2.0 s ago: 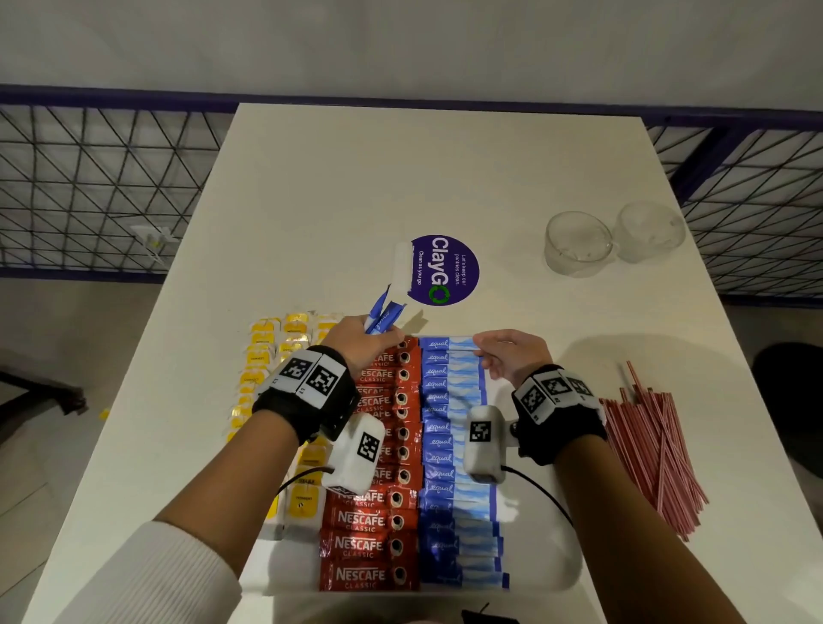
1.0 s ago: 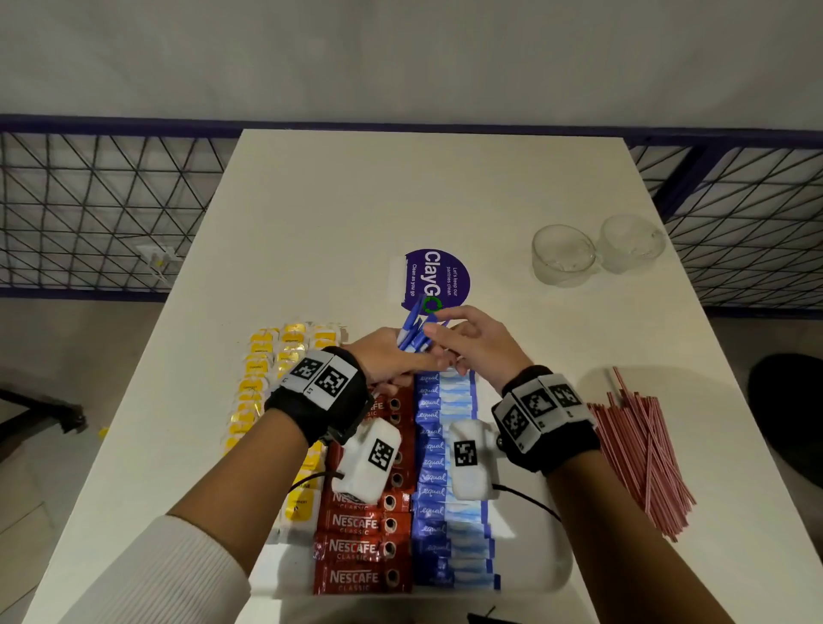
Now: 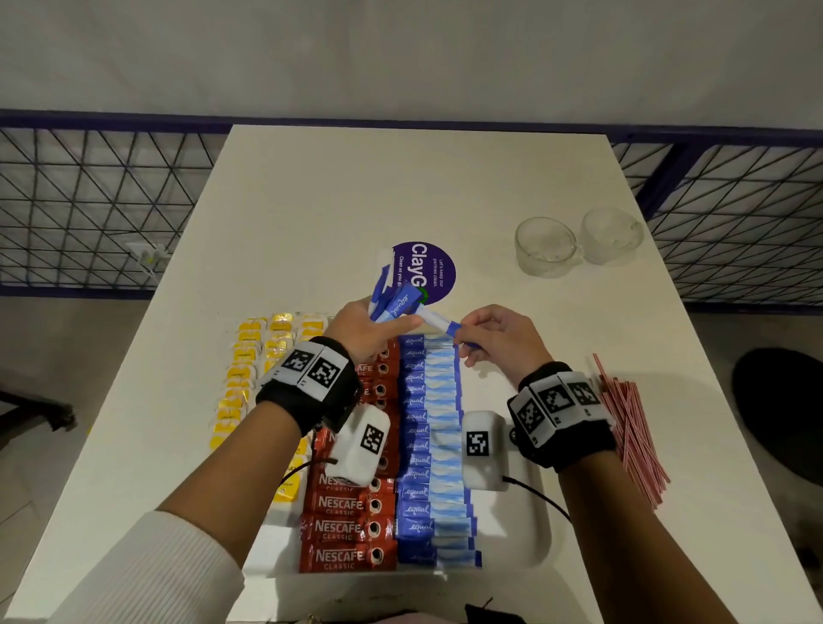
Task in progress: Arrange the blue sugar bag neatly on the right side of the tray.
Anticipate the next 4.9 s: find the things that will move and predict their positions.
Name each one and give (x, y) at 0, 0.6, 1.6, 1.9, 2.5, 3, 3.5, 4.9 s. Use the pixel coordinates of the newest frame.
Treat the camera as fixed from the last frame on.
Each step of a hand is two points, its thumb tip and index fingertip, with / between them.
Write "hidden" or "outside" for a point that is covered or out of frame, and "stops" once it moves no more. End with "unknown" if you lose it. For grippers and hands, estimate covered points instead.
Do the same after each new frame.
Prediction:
bunch of blue sugar sachets: (393, 301) (385, 291) (386, 309) (377, 308) (376, 308) (398, 322) (406, 334) (390, 324)
blue sugar sachet: (440, 322) (415, 311) (442, 349) (429, 354) (430, 353) hidden hidden hidden
left hand: (418, 314)/(401, 322) (414, 303)/(404, 320) (405, 322)/(386, 333) (399, 319)/(375, 331) (396, 317)/(381, 329) (417, 341)/(401, 349) (439, 350)/(418, 369) (409, 341)/(397, 351)
right hand: (456, 336)/(463, 330) (418, 333)/(418, 325) (462, 353)/(469, 347) (445, 353)/(454, 352) (456, 348)/(460, 357) (442, 317)/(448, 320) (454, 333)/(460, 335) (462, 351)/(467, 361)

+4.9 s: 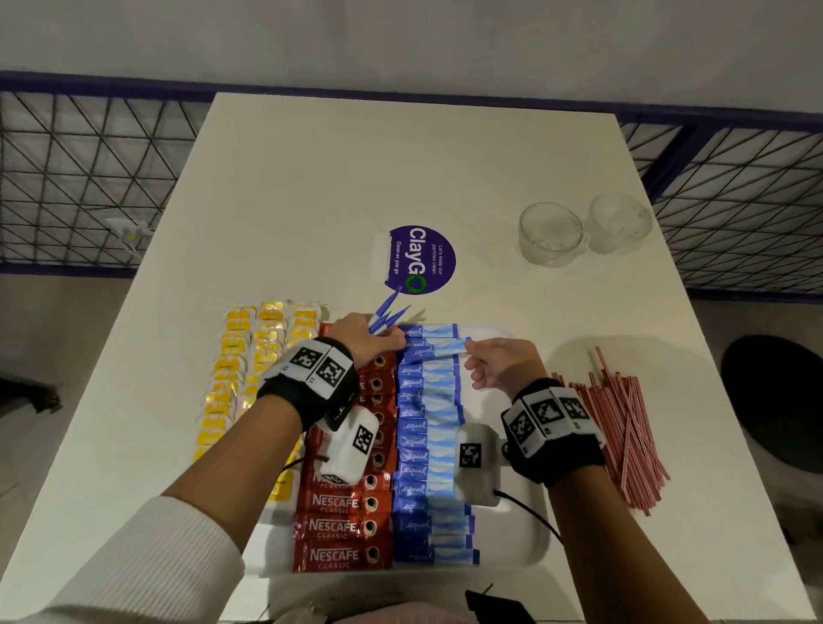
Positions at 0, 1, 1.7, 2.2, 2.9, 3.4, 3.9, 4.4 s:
bunch of blue sugar sachets: (387, 315) (409, 331) (419, 324) (403, 333) (403, 347) (395, 332) (398, 332) (411, 343)
blue sugar sachet: hidden hidden (460, 332) (438, 352) (449, 360) (433, 369) (430, 372) hidden
left hand: (407, 334)/(394, 344) (413, 353)/(404, 344) (451, 341)/(415, 363) (442, 355)/(420, 368) (420, 362)/(402, 373) (400, 354)/(396, 354) (401, 346)/(399, 345) (428, 355)/(409, 362)
right hand: (462, 344)/(468, 356) (457, 358)/(462, 365) (451, 340)/(452, 324) (433, 380)/(448, 372) (480, 356)/(480, 358) (464, 370)/(462, 377) (457, 366)/(461, 369) (431, 335)/(436, 318)

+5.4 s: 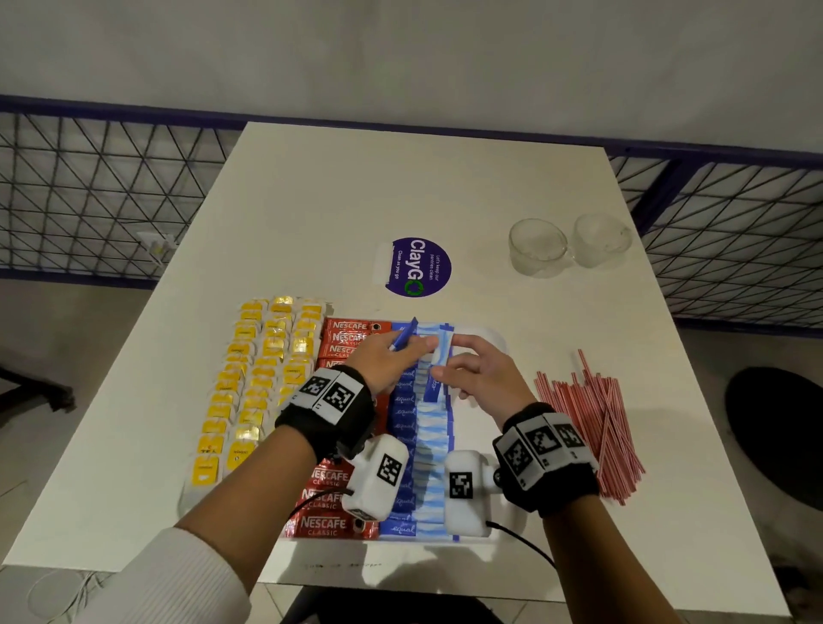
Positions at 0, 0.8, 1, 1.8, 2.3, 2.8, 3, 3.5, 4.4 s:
bunch of blue sugar sachets: (404, 335) (387, 339) (386, 334) (369, 314) (352, 338) (365, 331) (363, 334) hidden hidden
blue sugar sachet: (438, 362) (429, 367) (428, 371) (420, 375) (420, 375) (420, 375) (420, 375) hidden hidden
blue sugar sachet: hidden hidden hidden hidden hidden hidden hidden (407, 363) (432, 376)
left hand: (436, 335)/(429, 357) (405, 362)/(402, 357) (399, 355)/(399, 349) (387, 327)/(388, 324) (367, 366)/(360, 347) (369, 352)/(364, 334) (365, 352)/(363, 335) (423, 378)/(414, 376) (416, 364)/(417, 372)
right hand: (431, 366)/(443, 342) (457, 370)/(455, 376) (454, 374)/(453, 382) (447, 374)/(454, 384) (453, 358)/(467, 371) (457, 355)/(468, 367) (458, 357)/(469, 368) (408, 351)/(410, 348) (456, 378)/(453, 368)

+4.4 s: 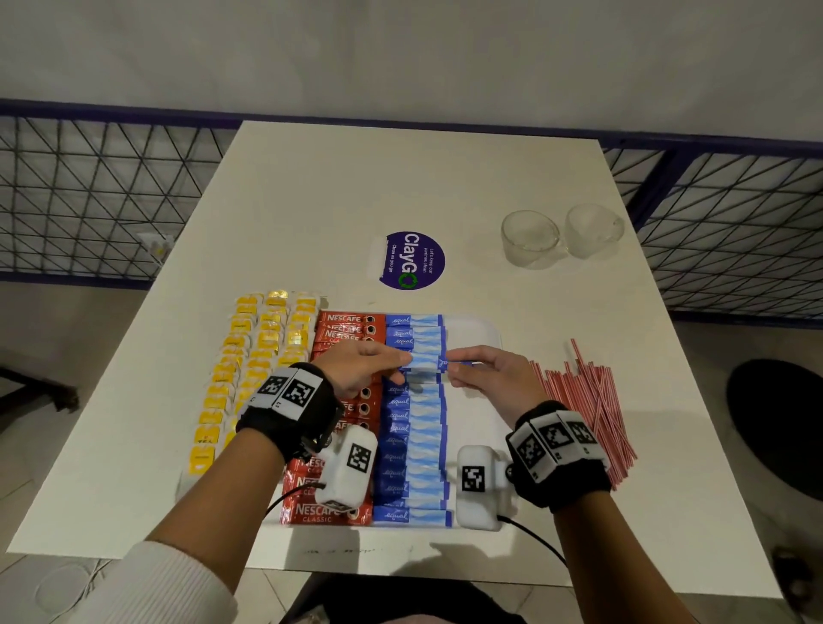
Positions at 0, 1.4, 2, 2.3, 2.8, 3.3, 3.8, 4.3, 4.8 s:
blue sugar sachet: (423, 365) (420, 374) (414, 379) hidden hidden hidden hidden hidden hidden
blue sugar sachet: hidden hidden hidden hidden (408, 356) (423, 390) (418, 394) stops
left hand: (407, 353)/(408, 362) (392, 365)/(390, 363) (388, 358)/(384, 359) (393, 340)/(401, 347) (398, 334)/(403, 306) (403, 368)/(407, 347) (394, 393)/(395, 393) (371, 368)/(377, 371) (366, 360)/(371, 364)
right hand: (447, 367)/(444, 357) (451, 374)/(447, 376) (435, 375)/(444, 374) (443, 350)/(454, 357) (408, 375)/(412, 369) (441, 379)/(444, 381) (443, 390)/(444, 381) (449, 394)/(449, 397) (439, 393)/(447, 392)

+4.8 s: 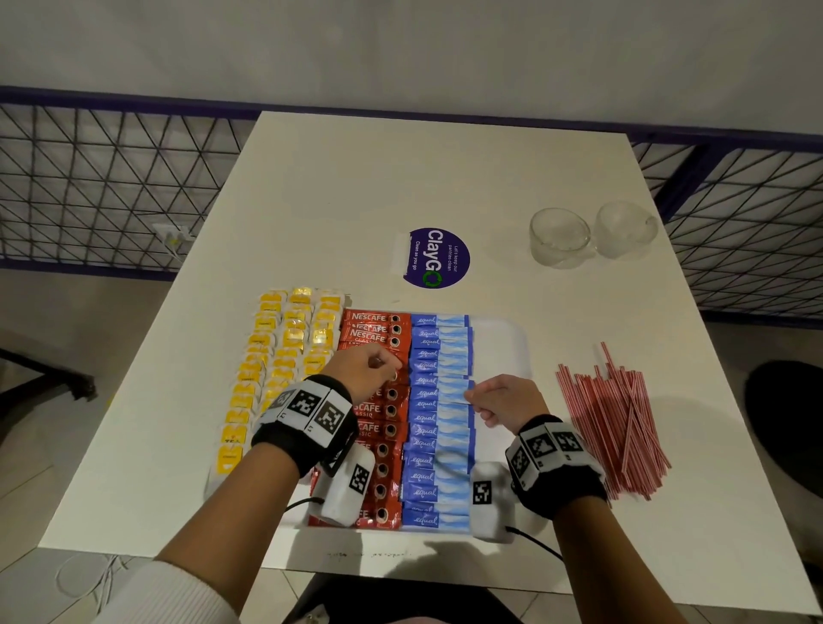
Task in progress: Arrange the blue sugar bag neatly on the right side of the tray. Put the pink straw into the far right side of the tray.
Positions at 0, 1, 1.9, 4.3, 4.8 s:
bundle of pink straws: (630, 422) (635, 420) (630, 398) (728, 515) (649, 435)
left hand: (394, 361)/(399, 365) (511, 375)/(514, 383) (574, 413)/(571, 419) (771, 558)/(762, 548) (696, 425)/(706, 455)
right hand: (466, 395)/(475, 394) (614, 391)/(648, 388) (618, 419)/(644, 433) unknown

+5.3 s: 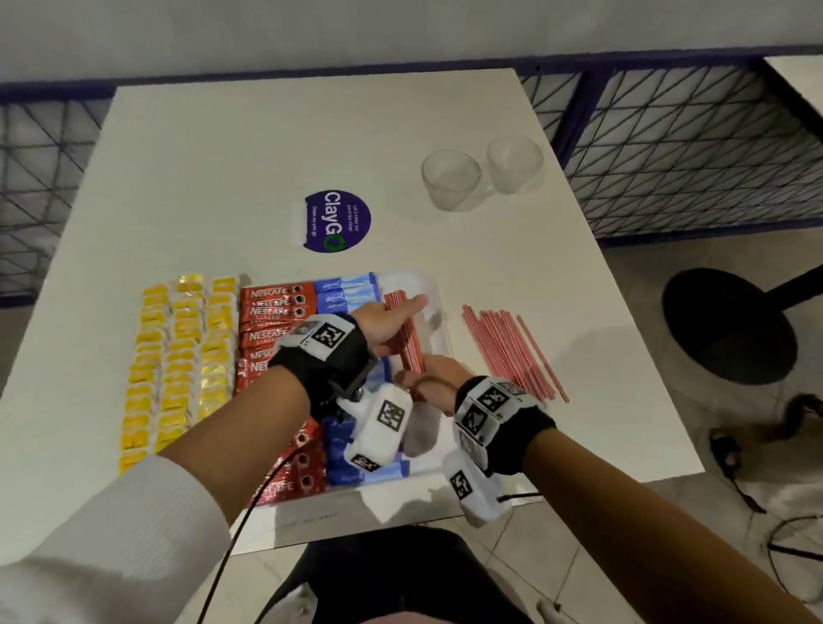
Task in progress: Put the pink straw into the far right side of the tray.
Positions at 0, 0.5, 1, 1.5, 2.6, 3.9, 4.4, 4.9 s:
bundle of pink straws: (406, 335) (394, 327) (394, 328) (400, 337) (458, 333) stops
bundle of pink straws: (512, 354) (512, 354) (512, 354) (512, 354) (522, 336) (516, 356) (509, 316) (537, 334)
left hand: (442, 292)/(415, 319) (419, 338)/(402, 336) (408, 343)/(398, 344) (411, 342)/(399, 348) (483, 334)/(480, 345) unknown
right hand: (397, 377)/(399, 383) (412, 376)/(421, 377) (410, 372)/(426, 378) (438, 350)/(443, 353) (516, 363)/(535, 356) (522, 375)/(528, 361) (511, 327)/(501, 334) (511, 345)/(505, 328)

